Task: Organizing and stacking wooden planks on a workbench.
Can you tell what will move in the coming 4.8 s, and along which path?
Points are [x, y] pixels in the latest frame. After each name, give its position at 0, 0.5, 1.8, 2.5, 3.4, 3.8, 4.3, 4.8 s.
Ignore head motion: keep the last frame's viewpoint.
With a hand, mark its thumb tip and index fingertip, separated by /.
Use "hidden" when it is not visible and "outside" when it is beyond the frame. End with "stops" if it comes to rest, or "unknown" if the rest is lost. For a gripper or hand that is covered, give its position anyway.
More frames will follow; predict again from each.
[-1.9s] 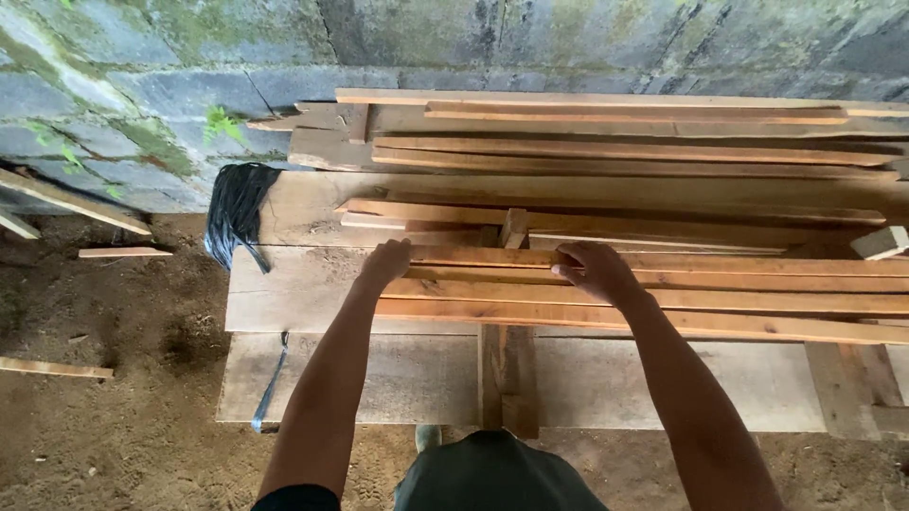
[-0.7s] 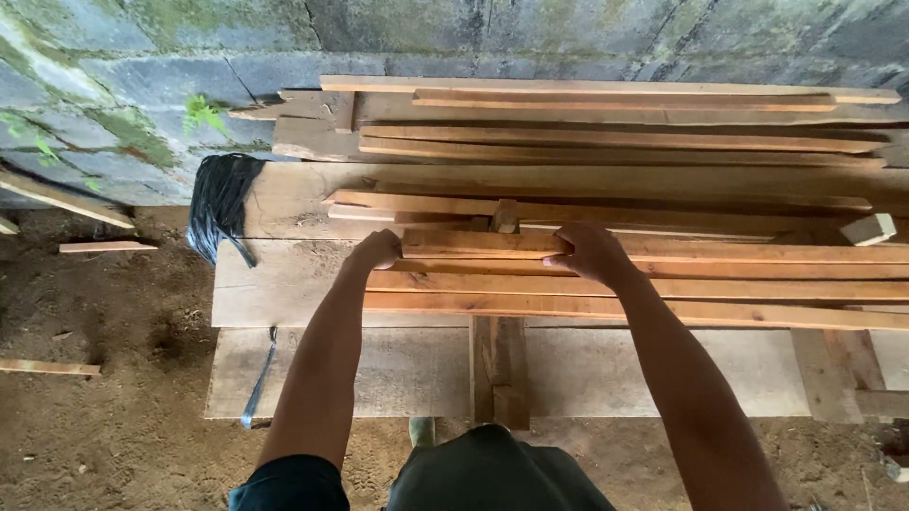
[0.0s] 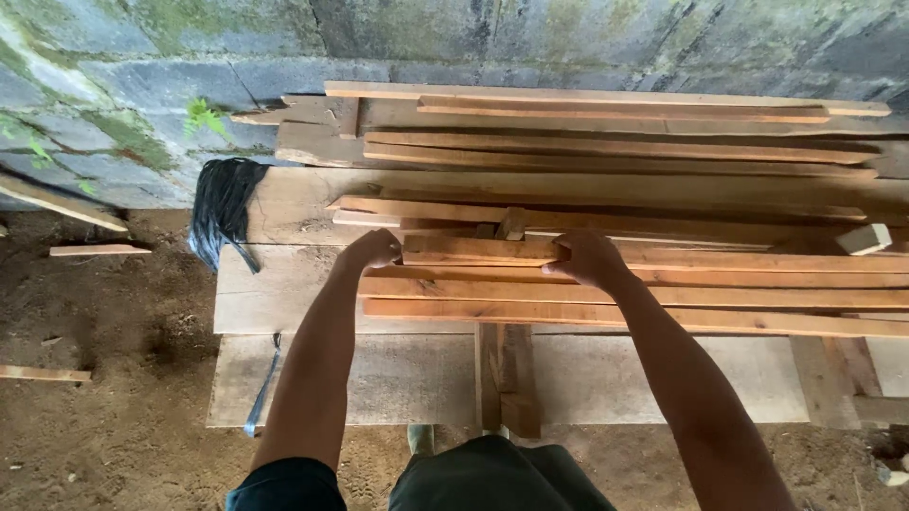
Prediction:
long wooden plank with small dark knot: [670, 318] [670, 318] [670, 318] [670, 318] [670, 318] [699, 301] [719, 303] [738, 298]
long wooden plank with knotted end: [670, 295] [670, 295] [670, 295] [670, 295] [670, 295] [697, 278] [716, 282] [734, 276]
shorter reddish wooden plank: [635, 257] [629, 260] [622, 262] [622, 252] [625, 246] [618, 239] [641, 240] [641, 240]
left hand: [398, 252]/[398, 259] [391, 254]/[388, 254] [375, 261]/[383, 259] [374, 235]/[383, 229] [438, 255]/[426, 228] [485, 308]/[468, 237] [479, 317]/[486, 247] [582, 311]/[597, 244]
right hand: [548, 273]/[554, 248] [535, 275]/[545, 258] [534, 266]/[540, 257] [528, 256]/[534, 244] [529, 301]/[543, 236] [553, 317]/[558, 250] [586, 314]/[609, 254] [600, 310]/[611, 247]

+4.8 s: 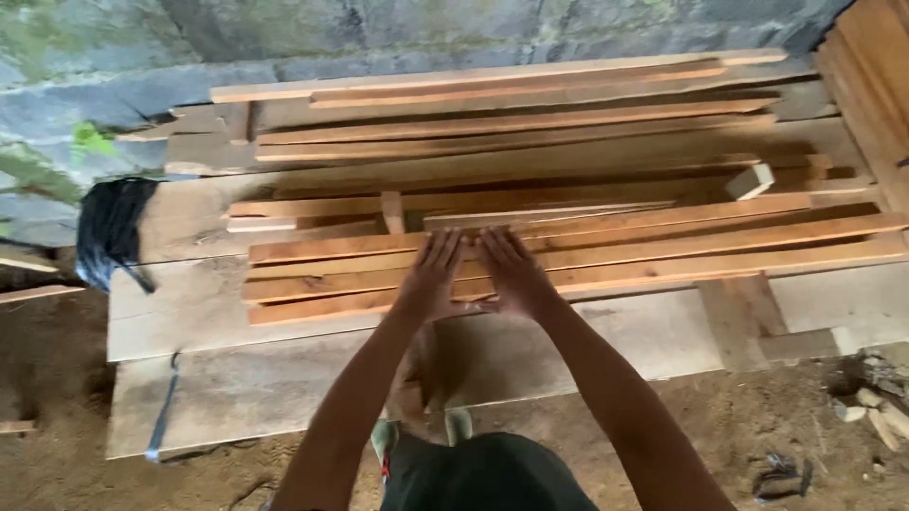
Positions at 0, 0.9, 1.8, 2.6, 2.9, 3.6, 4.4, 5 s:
long wooden plank with small dark knot: [575, 281] [576, 280] [599, 277] [606, 275] [615, 278] [618, 274] [618, 288] [619, 301]
long wooden plank with knotted end: [575, 258] [576, 258] [612, 259] [628, 258] [638, 261] [645, 256] [658, 267] [658, 267]
left hand: [466, 308]/[466, 239] [460, 312]/[465, 246] [476, 295]/[493, 221] [478, 298]/[491, 224] [481, 299]/[496, 227] [481, 298]/[491, 235] [459, 276]/[480, 248] [461, 289]/[471, 262]
right hand: [479, 305]/[476, 241] [506, 303]/[515, 235] [605, 285]/[597, 226] [682, 277]/[685, 212] [647, 284]/[649, 223] [649, 278]/[660, 231] [669, 279]/[667, 241] [668, 284]/[667, 246]

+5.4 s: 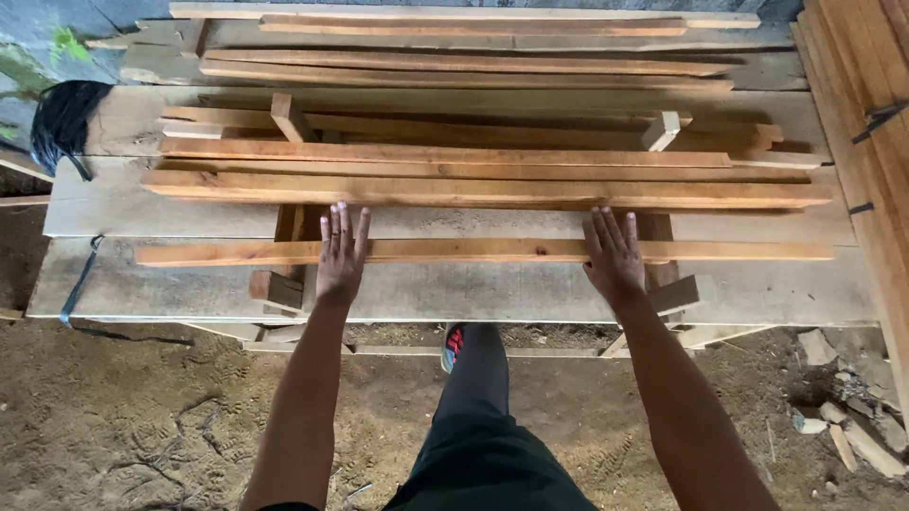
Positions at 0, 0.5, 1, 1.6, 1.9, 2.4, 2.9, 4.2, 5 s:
long wooden plank with small dark knot: [483, 251] [483, 262] [481, 260] [487, 265] [495, 264] [480, 274] [485, 272] [491, 261] [495, 268]
left hand: [358, 237]/[367, 208] [358, 245]/[362, 222] [352, 261]/[355, 252] [352, 268]/[349, 259] [471, 271]/[466, 262] [397, 287]/[395, 257] [326, 277]/[329, 263] [366, 246]/[353, 262] [365, 251]/[365, 262]
right hand: [590, 263]/[585, 219] [591, 273]/[588, 237] [592, 273]/[593, 254] [596, 277]/[603, 269] [522, 273]/[525, 265] [576, 285]/[575, 268] [619, 287]/[616, 270] [592, 251]/[611, 272] [560, 270]/[557, 272]

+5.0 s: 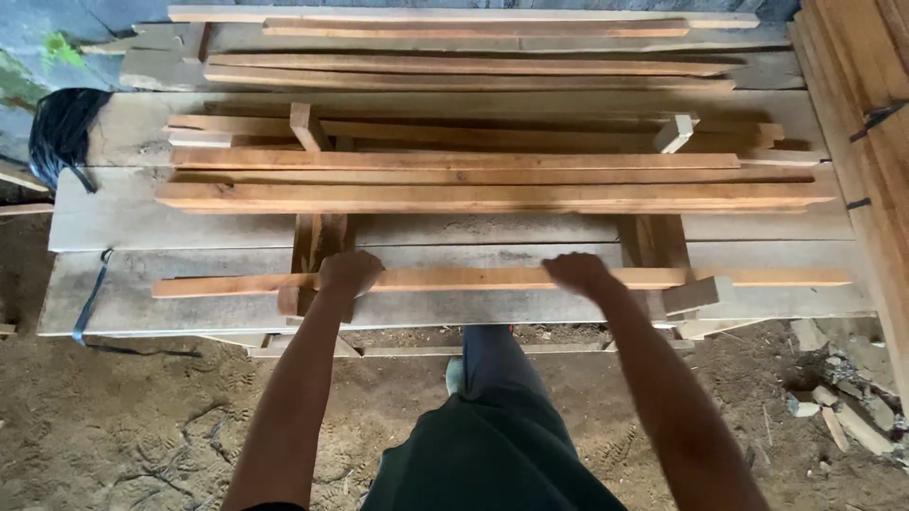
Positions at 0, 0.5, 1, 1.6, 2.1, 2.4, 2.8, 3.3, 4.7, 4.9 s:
long wooden plank with knotted end: [497, 196] [497, 196] [497, 196] [497, 196] [497, 202] [494, 204] [491, 200] [498, 209] [494, 216] [492, 227]
left hand: [368, 264]/[367, 275] [411, 267]/[407, 276] [419, 257]/[407, 273] [424, 250]/[416, 253] [387, 206]/[386, 223] [385, 207]/[383, 216] [377, 198]/[378, 216] [379, 210]/[381, 219] [381, 217]/[356, 219] [381, 226]/[359, 229]
right hand: [562, 275]/[559, 278] [500, 258]/[519, 276] [565, 259]/[577, 270] [564, 250]/[568, 259] [594, 195]/[585, 218] [595, 199]/[591, 214] [593, 193]/[593, 206] [598, 195]/[598, 207] [563, 214]/[590, 215] [568, 224]/[592, 224]

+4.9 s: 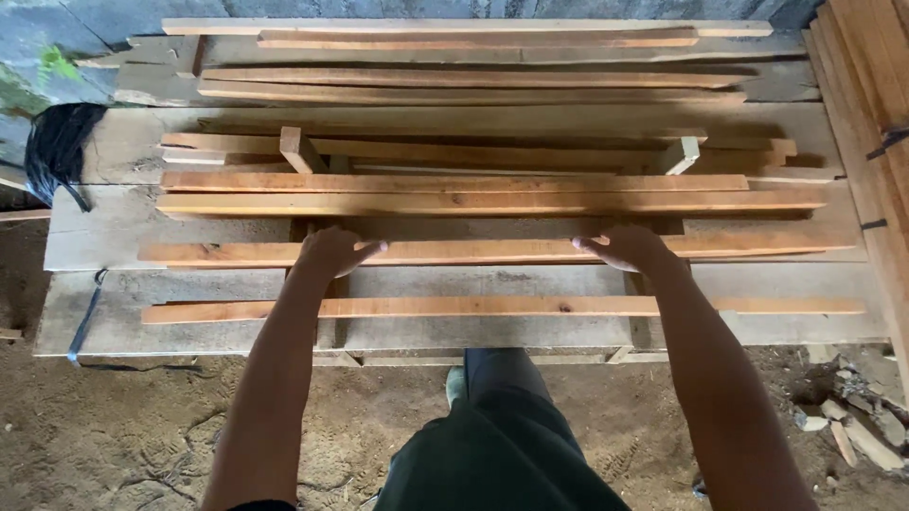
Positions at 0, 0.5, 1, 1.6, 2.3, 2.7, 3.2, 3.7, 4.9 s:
long wooden plank with knotted end: [498, 251] [496, 275] [497, 282] [499, 279] [500, 271] [496, 278] [497, 290] stops
left hand: [383, 246]/[361, 246] [379, 276]/[360, 278] [419, 294]/[391, 282] [404, 313]/[397, 274] [346, 288]/[346, 271] [375, 314]/[356, 276] [377, 263]/[360, 281] [418, 285]/[415, 291] [400, 218]/[397, 228]
right hand: [578, 245]/[602, 242] [579, 269]/[599, 267] [550, 311]/[572, 278] [557, 315]/[556, 281] [638, 298]/[626, 268] [618, 293]/[616, 265] [602, 264]/[613, 268] [563, 286]/[562, 293] [594, 202]/[584, 219]

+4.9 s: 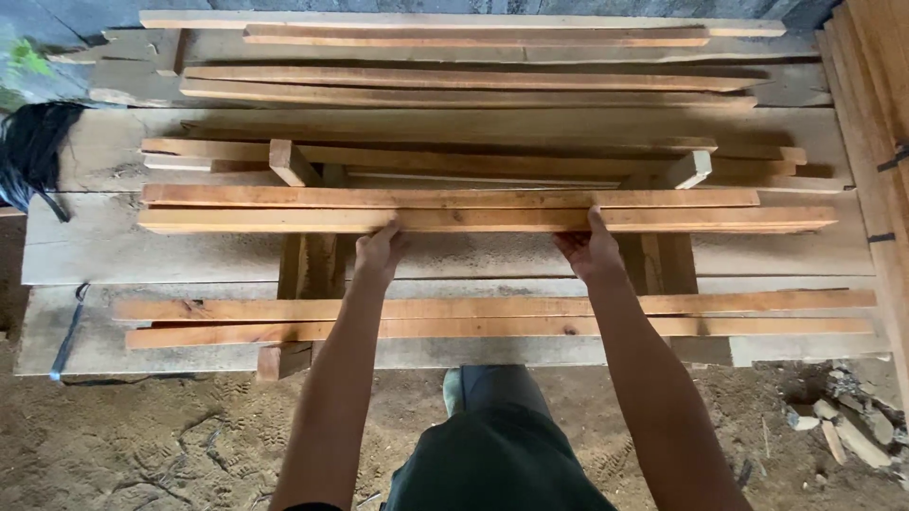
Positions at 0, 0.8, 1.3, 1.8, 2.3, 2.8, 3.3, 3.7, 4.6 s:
long yellowish wooden plank: [487, 219] [489, 220] [487, 221] [488, 225] [489, 258] [489, 292] [493, 291] [484, 286] [475, 286]
left hand: [396, 218]/[393, 228] [380, 229]/[328, 229] [397, 224]/[385, 217] [399, 227]/[371, 222] [397, 256]/[367, 257] [373, 272]/[359, 290] [460, 270]/[445, 284] [359, 263]/[348, 283] [352, 262]/[338, 288]
right hand: [599, 203]/[587, 219] [610, 233]/[640, 230] [560, 219]/[565, 219] [559, 224]/[585, 225] [554, 242]/[581, 247] [559, 275]/[584, 289] [485, 276]/[513, 289] [571, 265]/[590, 283] [582, 265]/[595, 280]

